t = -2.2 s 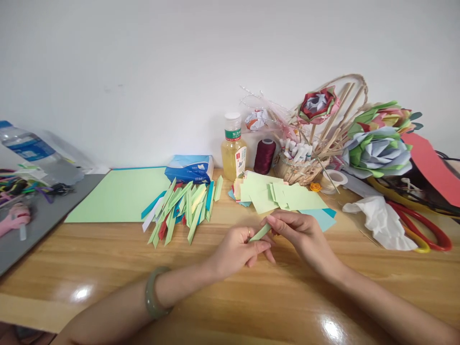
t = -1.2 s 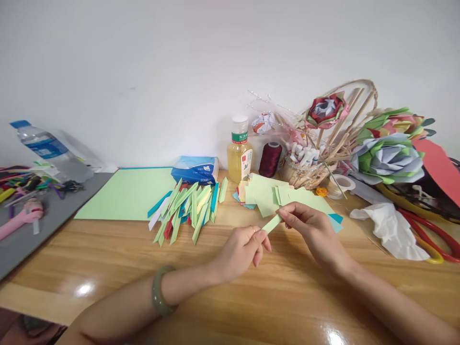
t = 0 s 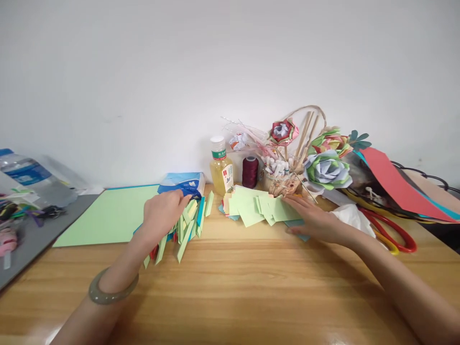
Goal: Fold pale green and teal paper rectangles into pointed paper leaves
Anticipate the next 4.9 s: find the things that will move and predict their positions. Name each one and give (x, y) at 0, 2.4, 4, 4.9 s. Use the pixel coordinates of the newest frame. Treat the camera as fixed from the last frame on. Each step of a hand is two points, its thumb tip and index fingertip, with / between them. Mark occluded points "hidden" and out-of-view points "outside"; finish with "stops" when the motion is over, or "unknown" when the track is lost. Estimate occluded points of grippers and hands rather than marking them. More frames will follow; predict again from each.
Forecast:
stack of colored paper rectangles: (260, 207) (265, 224) (326, 210) (280, 234)
small white paper slip: hidden (248, 191) (243, 195) (230, 215)
left hand: (190, 195)/(183, 207) (283, 227)/(271, 216) (251, 198)/(249, 191) (228, 221)/(232, 215)
right hand: (288, 227)/(280, 201) (276, 225)/(278, 191) (305, 225)/(299, 214) (275, 243)/(271, 233)

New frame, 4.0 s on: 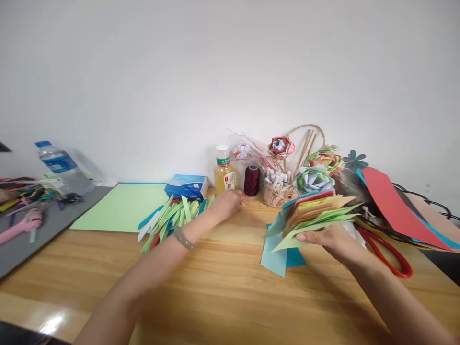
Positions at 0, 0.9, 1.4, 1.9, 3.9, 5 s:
stack of colored paper rectangles: (310, 220) (272, 238) (259, 247) (258, 246) (308, 237) (283, 258)
small white paper slip: (241, 201) (226, 218) (235, 233) hidden hidden hidden
left hand: (248, 205)/(248, 198) (224, 223)/(228, 218) (240, 244)/(243, 248) (244, 240)/(243, 235) (231, 237)/(237, 235) (277, 263)/(278, 245)
right hand: (291, 233)/(289, 224) (264, 248)/(263, 239) (254, 262)/(252, 254) (252, 256)/(252, 248) (299, 245)/(298, 237) (276, 252)/(272, 239)

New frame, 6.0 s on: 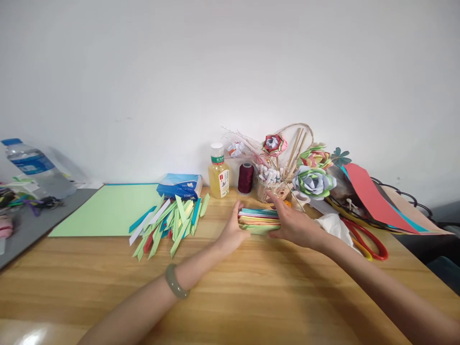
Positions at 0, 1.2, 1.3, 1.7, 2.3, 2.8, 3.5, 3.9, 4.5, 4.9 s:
stack of colored paper rectangles: (259, 220) (267, 213) stops
white paper rectangle: (323, 207) hidden hidden hidden (374, 197) (271, 260) (238, 258) (240, 260) (245, 258) (244, 256)
left hand: (249, 233)/(242, 200) (260, 229)/(274, 224) (259, 229)/(271, 224) (257, 237)/(270, 238) (258, 242)/(272, 248) (231, 247)/(240, 247) (227, 238)/(235, 223) (232, 240)/(250, 233) (234, 276)/(235, 280) (233, 286)/(235, 292)
right hand: (271, 231)/(267, 192) (303, 204)/(308, 207) (309, 207)/(313, 208) (307, 210)/(313, 203) (391, 202)/(368, 201) (299, 281)/(284, 275) (271, 269)/(253, 263) (259, 280)/(245, 279) (254, 279)/(251, 283) (254, 282)/(252, 288)

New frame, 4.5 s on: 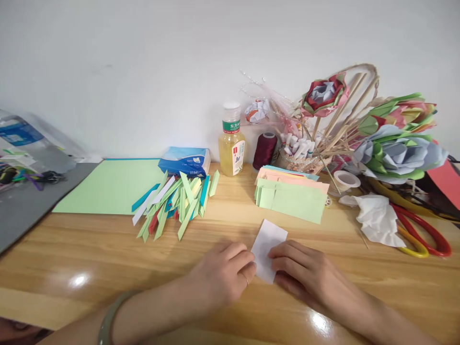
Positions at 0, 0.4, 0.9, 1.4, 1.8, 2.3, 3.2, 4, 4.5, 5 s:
white paper rectangle: (268, 250) (266, 247) (266, 246) (267, 246) (265, 248) (343, 257) hidden hidden hidden hidden
crumpled white tissue: (378, 219) (378, 219) (378, 219) (378, 219) (378, 219) (378, 219) (366, 217) (402, 255) (422, 247) (442, 238)
left hand: (252, 267)/(252, 269) (252, 279)/(253, 282) (254, 272)/(249, 284) (253, 267)/(251, 281) (255, 263)/(255, 269) (257, 280)/(279, 281) (265, 289)/(268, 300) (255, 290)/(270, 303) (261, 297)/(268, 303) (263, 285)/(272, 293)
right hand: (278, 273)/(273, 275) (276, 274)/(274, 280) (275, 268)/(272, 270) (272, 268)/(270, 275) (271, 267)/(272, 273) (364, 249)/(334, 251) (382, 227)/(362, 216) (395, 252)/(383, 246) outside/(447, 264) (344, 222)/(341, 215)

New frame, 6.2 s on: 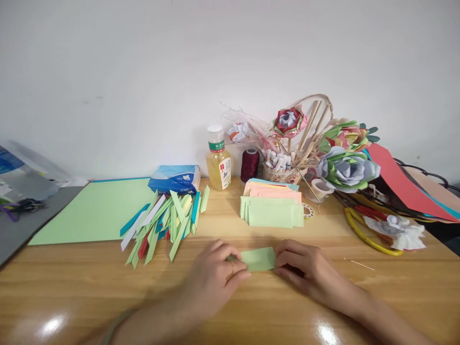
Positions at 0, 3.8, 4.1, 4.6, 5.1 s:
pale green paper rectangle: (257, 260) (259, 270) (256, 265) stops
left hand: (246, 271)/(250, 272) (225, 268)/(232, 276) (229, 267)/(246, 265) (240, 261)/(245, 263) (241, 282)/(247, 268)

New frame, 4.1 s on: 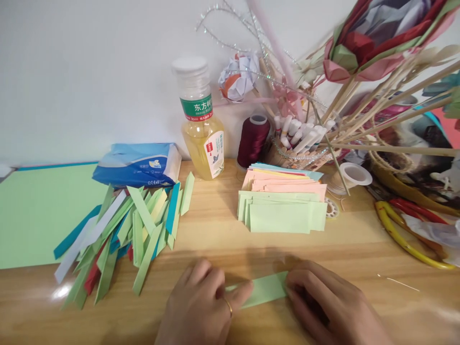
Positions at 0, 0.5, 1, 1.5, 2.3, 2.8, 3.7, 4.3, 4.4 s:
pale green paper rectangle: (260, 289) (260, 287) (261, 289) (261, 270) (248, 239) (252, 245) (268, 254) (273, 268) (273, 263)
left hand: (222, 292)/(245, 287) (237, 290)/(244, 287) (240, 322)/(247, 293) (240, 296)/(250, 270) (237, 261)/(249, 245) (233, 259)/(243, 244) (250, 257)/(251, 252) (259, 254)/(264, 260) (246, 245)/(252, 253)
right hand: (293, 288)/(290, 297) outside/(252, 313) outside/(278, 309) outside/(273, 286) (267, 277)/(260, 267) (280, 283)/(264, 268) (289, 273)/(273, 263) (289, 272)/(285, 284) (296, 267)/(298, 283)

